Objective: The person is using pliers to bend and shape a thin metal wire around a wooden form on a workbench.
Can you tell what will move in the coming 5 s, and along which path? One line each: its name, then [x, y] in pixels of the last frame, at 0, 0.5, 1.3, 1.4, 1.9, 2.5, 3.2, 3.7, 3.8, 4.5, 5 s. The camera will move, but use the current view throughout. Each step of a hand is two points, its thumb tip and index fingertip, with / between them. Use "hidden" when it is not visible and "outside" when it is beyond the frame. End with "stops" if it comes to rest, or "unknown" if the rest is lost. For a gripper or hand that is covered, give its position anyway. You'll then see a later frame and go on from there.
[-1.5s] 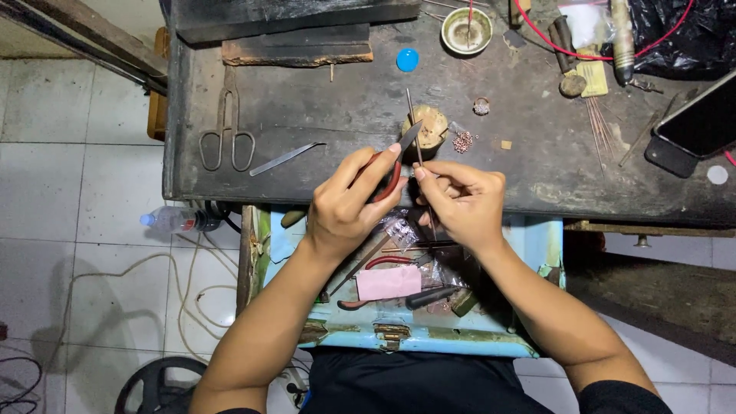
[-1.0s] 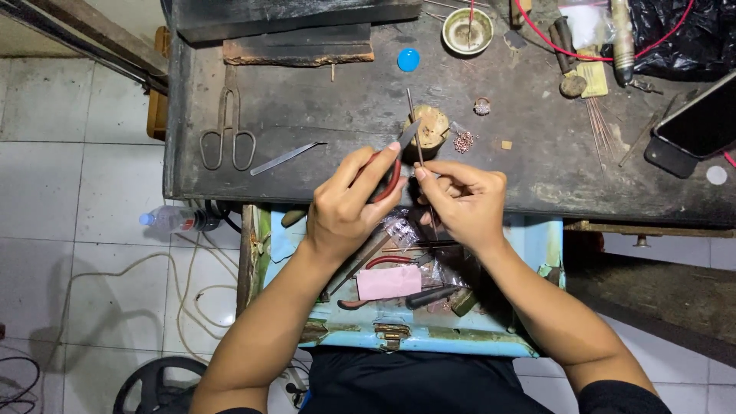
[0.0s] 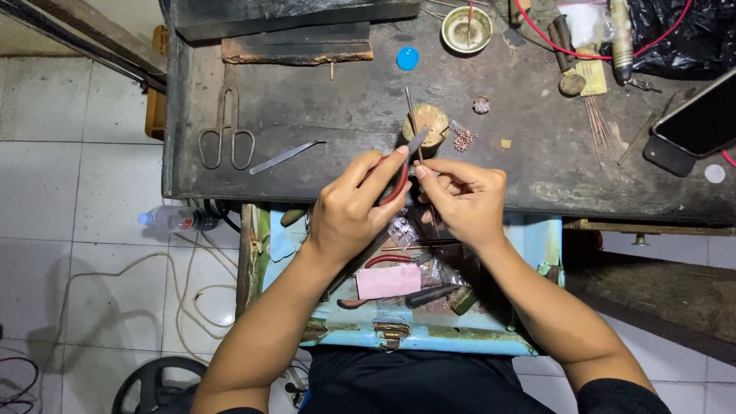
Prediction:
thin copper wire strip: [421, 161] [422, 158] [423, 153] [422, 153] [421, 152] [422, 152] [420, 176] [421, 174] [422, 175] stops

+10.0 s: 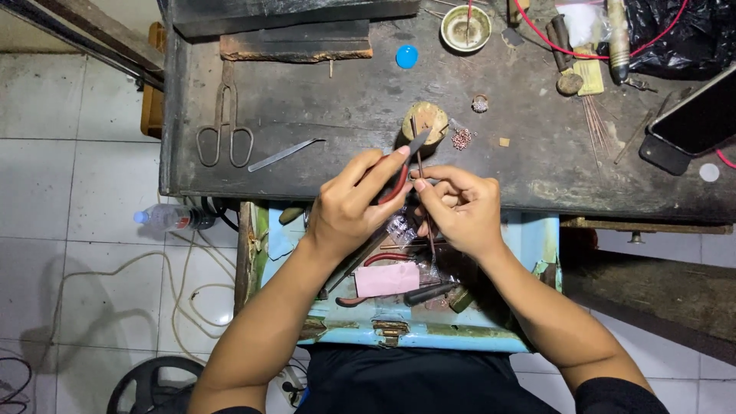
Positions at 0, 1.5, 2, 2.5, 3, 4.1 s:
thin copper wire strip: [423, 187] [424, 191] [424, 193] [425, 200] stops
right hand: [423, 185]/[418, 177] [424, 188]/[417, 182] [423, 189]/[417, 182] [425, 193]/[418, 189] [425, 196]/[421, 195] [423, 199]/[423, 201]

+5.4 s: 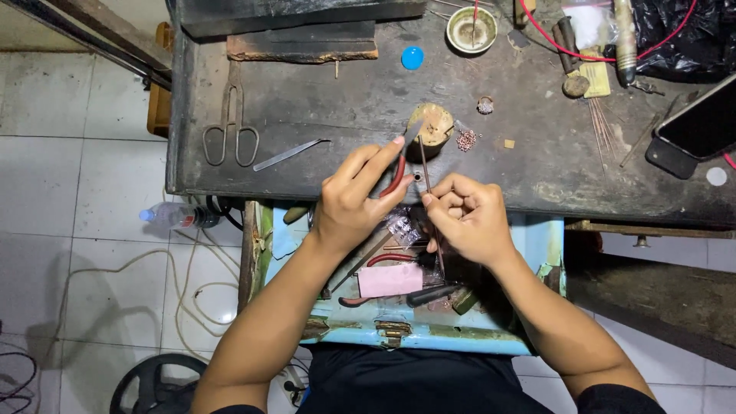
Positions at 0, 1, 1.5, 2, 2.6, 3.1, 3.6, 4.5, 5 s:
thin copper wire strip: [431, 205] [429, 203] [431, 197] [431, 199] [432, 201] [433, 203] [432, 204] [433, 188] [432, 186]
right hand: [429, 201]/[429, 206] [428, 199]/[427, 204] [429, 193]/[425, 196] [429, 195]/[427, 198] [429, 195]/[426, 198] [430, 197]/[430, 201] [430, 196]/[430, 200] [431, 181]/[427, 183] [430, 179]/[427, 180]

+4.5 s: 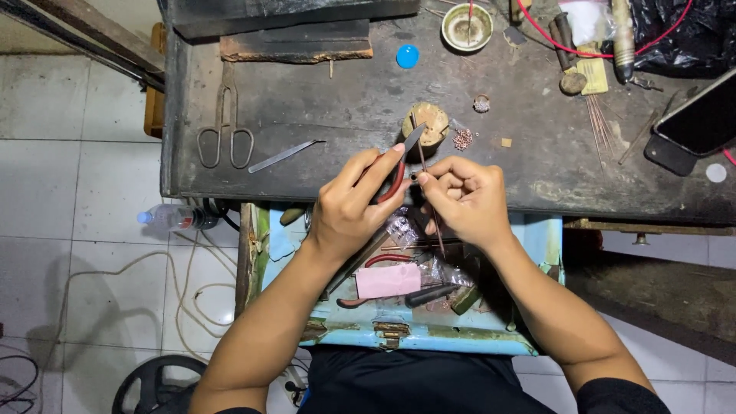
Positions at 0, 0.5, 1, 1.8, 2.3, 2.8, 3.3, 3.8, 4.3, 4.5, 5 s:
red-handled flat-nose pliers: [399, 155] [398, 154] [333, 149] [334, 143] stops
thin copper wire strip: [428, 185] [427, 183] [434, 204] [412, 242] [426, 251] [427, 249] [433, 252] [431, 253] [446, 212] [468, 186] [453, 201]
left hand: [406, 177]/[402, 150] [410, 180]/[403, 147] [368, 160]/[356, 139] [416, 226]/[415, 215] [434, 241]/[430, 223] [433, 239]/[431, 216] [442, 239]/[445, 217] [438, 239]/[445, 215] [428, 238]/[431, 212] [395, 213]/[400, 205] [377, 200]/[379, 200]
right hand: [426, 178]/[422, 180] [425, 177]/[421, 177] [432, 205]/[426, 202] [432, 190]/[426, 175] [439, 197]/[427, 184] [433, 202]/[421, 191] [435, 198]/[423, 194] [439, 193]/[426, 194] [491, 166]/[478, 161] [529, 166]/[518, 148] [476, 200]/[489, 190]

